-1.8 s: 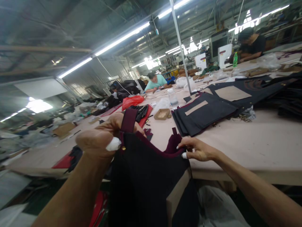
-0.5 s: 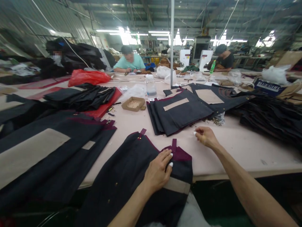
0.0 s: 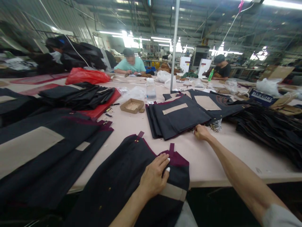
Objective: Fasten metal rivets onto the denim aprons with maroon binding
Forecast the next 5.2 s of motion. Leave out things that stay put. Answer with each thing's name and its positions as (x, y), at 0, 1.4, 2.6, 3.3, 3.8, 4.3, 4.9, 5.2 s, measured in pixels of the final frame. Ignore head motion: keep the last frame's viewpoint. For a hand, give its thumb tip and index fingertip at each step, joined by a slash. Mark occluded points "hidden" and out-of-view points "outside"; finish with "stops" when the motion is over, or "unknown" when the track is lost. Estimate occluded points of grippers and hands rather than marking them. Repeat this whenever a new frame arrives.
dark denim apron with maroon binding: (137, 180) (135, 191) (134, 187) (132, 189) (131, 193) (132, 193) (133, 186) (132, 186)
left hand: (166, 170)/(172, 159) (169, 175)/(172, 165) (167, 173)/(171, 162) (168, 174)/(171, 163) stops
right hand: (196, 132)/(196, 133) (176, 160)/(177, 159) (173, 160)/(176, 154) (193, 135)/(194, 134) unknown

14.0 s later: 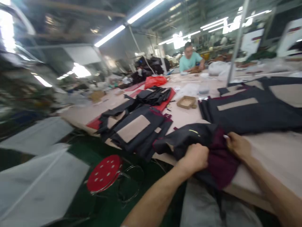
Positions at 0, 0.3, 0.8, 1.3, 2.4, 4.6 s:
dark denim apron with maroon binding: (203, 145) (202, 143) (201, 148) (205, 149) (200, 141) (199, 137)
left hand: (208, 161)/(206, 159) (210, 155)/(206, 150) (209, 169)/(206, 150) (214, 167)/(213, 163) (218, 149)/(217, 150) (215, 150)/(212, 145)

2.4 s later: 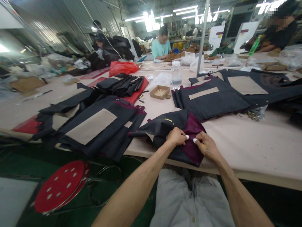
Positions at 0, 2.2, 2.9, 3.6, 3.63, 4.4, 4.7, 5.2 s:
left hand: (187, 139)/(187, 139) (185, 140)/(183, 135) (184, 140)/(183, 136) (183, 140)/(183, 136) (183, 140)/(183, 136) (182, 139)/(182, 135) stops

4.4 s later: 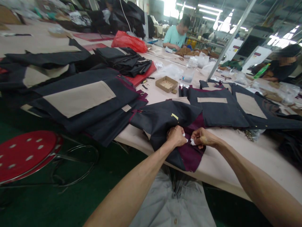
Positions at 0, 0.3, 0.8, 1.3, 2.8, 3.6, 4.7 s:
dark denim apron with maroon binding: (174, 131) (173, 130) (171, 128) (176, 125) (174, 132) (173, 136) (174, 135)
left hand: (184, 141)/(184, 136) (184, 140)/(184, 136) (184, 138)/(184, 135) (187, 137)/(184, 133) (192, 138)/(191, 136) (192, 144)/(191, 143) (191, 141)/(192, 140)
right hand: (196, 144)/(193, 142) (192, 145)/(193, 141) (192, 143)/(193, 140) (196, 172)/(193, 162) unknown

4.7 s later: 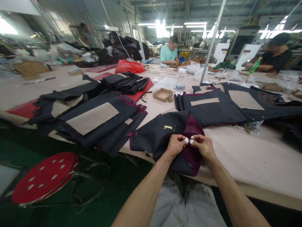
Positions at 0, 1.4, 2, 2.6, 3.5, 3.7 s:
left hand: (187, 142)/(188, 141) (183, 140)/(183, 140) (187, 146)/(188, 146) (192, 149)/(192, 148) stops
right hand: (191, 141)/(192, 139) (191, 145)/(190, 143) (195, 145)/(193, 141) (200, 152)/(198, 150) (201, 151)/(200, 148) (201, 151)/(200, 148)

